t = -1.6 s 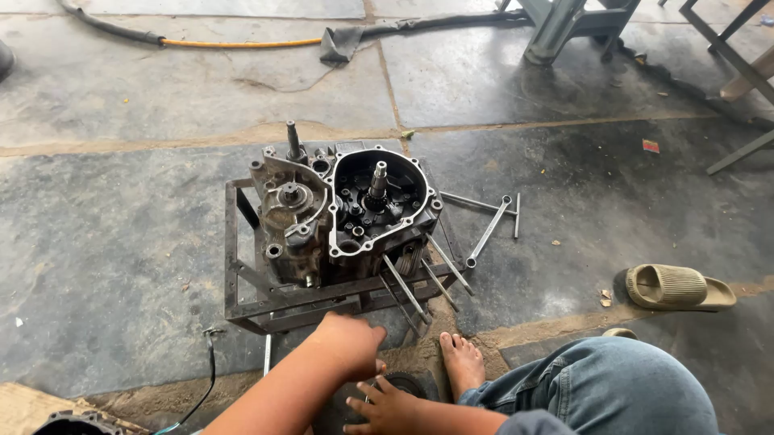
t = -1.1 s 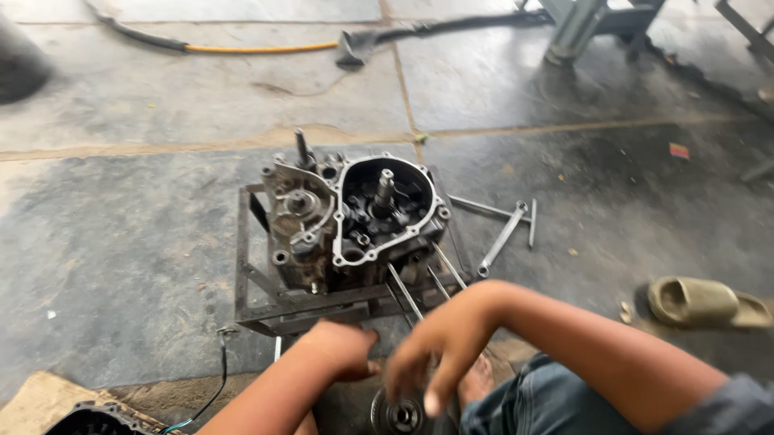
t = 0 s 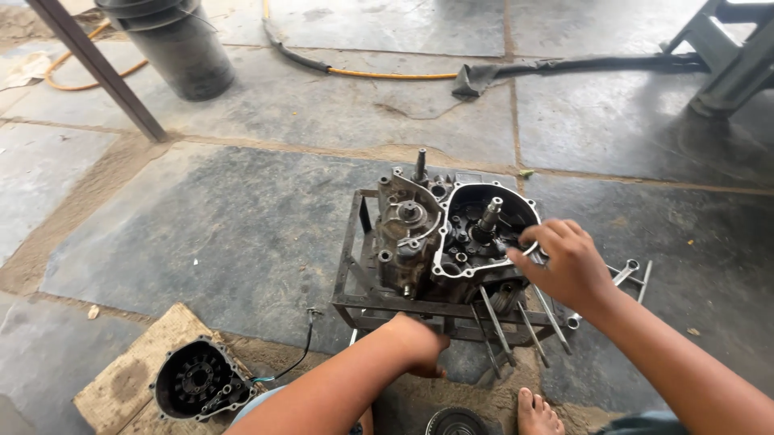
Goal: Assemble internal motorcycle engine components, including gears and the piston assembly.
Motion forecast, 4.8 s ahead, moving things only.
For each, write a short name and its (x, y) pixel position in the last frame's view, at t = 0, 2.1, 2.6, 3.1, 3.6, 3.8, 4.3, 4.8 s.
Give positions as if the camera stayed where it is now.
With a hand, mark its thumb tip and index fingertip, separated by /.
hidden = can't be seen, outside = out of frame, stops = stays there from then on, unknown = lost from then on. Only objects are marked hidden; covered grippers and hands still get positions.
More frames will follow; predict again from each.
silver engine piston: (505, 298) hidden (491, 303) (495, 301) (490, 297) (497, 299) (503, 311) (487, 289)
left hand: (441, 378)/(438, 348) (452, 369)/(456, 354) (443, 369)/(437, 344) (485, 356)/(474, 340) (477, 279)/(479, 298) (492, 286)/(498, 300) (493, 286)/(520, 307) (487, 288)/(513, 303)
right hand: (510, 256)/(527, 240) (543, 340)/(530, 308) (521, 306)/(504, 294) (507, 310)/(513, 296) (511, 300)/(504, 290) (513, 299)/(506, 288) (524, 314)/(522, 308) (512, 298)/(509, 292)

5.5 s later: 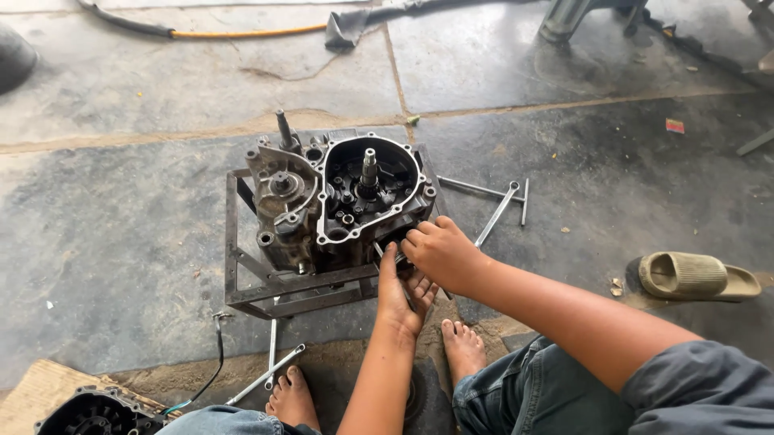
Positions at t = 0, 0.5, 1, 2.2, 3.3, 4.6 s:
silver engine piston: (405, 262) (406, 261) (392, 254) (395, 250) (397, 250) (390, 256)
left hand: (387, 246)/(419, 253) (387, 247)/(422, 258) (390, 250)/(416, 254) (396, 254)/(414, 253) (397, 254)/(417, 255) (402, 257)/(413, 261)
right hand: (420, 257)/(415, 253) (426, 261)/(418, 254) (410, 254)/(407, 248) (419, 259)/(409, 247) (420, 256)/(404, 234) (413, 260)/(402, 244)

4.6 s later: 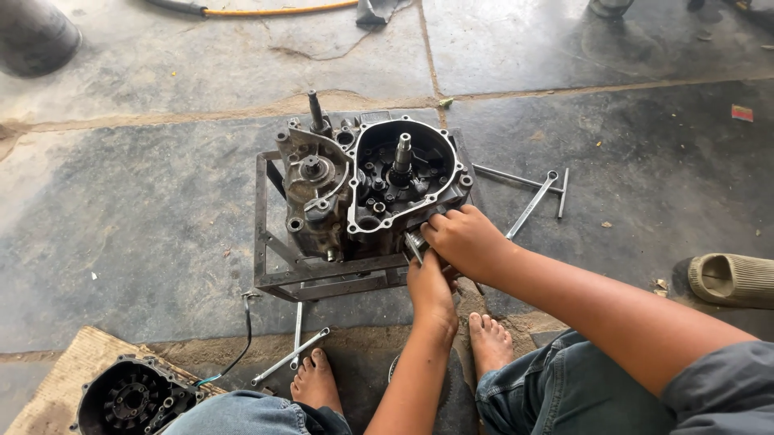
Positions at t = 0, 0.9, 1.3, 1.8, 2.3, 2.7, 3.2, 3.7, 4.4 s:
silver engine piston: (418, 243) (416, 242) (444, 256) (418, 240) (440, 257) (419, 239) stops
right hand: (443, 248)/(431, 231) (439, 247)/(429, 231) (463, 260)/(451, 247) (441, 246)/(426, 225) (456, 255)/(441, 236) (439, 239)/(429, 226) stops

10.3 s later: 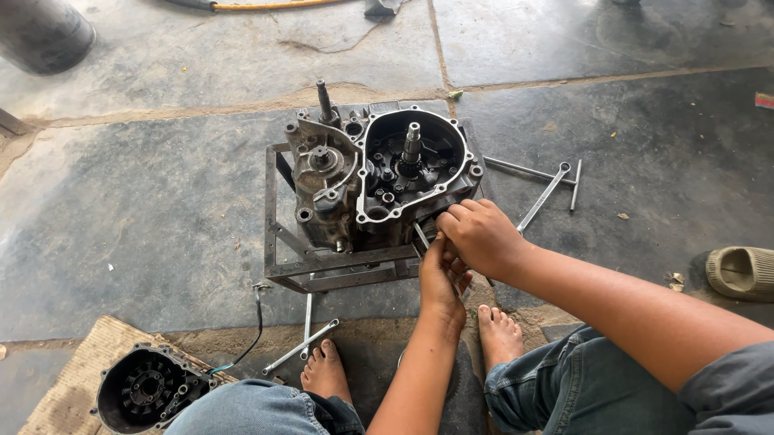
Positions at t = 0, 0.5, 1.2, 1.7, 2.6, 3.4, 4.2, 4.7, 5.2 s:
right hand: (450, 236)/(446, 227) (448, 239)/(449, 230) (452, 240)/(456, 228) (451, 241)/(454, 227) (448, 247)/(453, 229) (456, 245)/(446, 233) (455, 245)/(454, 237) (459, 262)/(454, 246) (459, 251)/(454, 230)

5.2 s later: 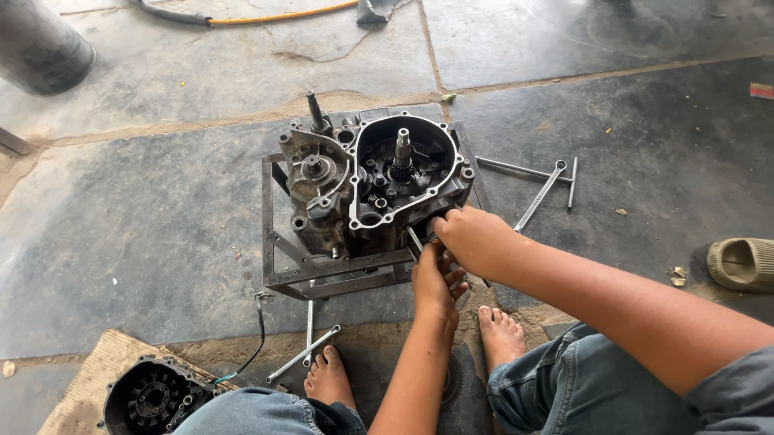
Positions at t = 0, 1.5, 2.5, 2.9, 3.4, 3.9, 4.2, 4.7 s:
silver engine piston: (439, 239) (438, 247) (443, 249) (441, 253) (442, 249) (440, 248) (438, 252) (445, 253)

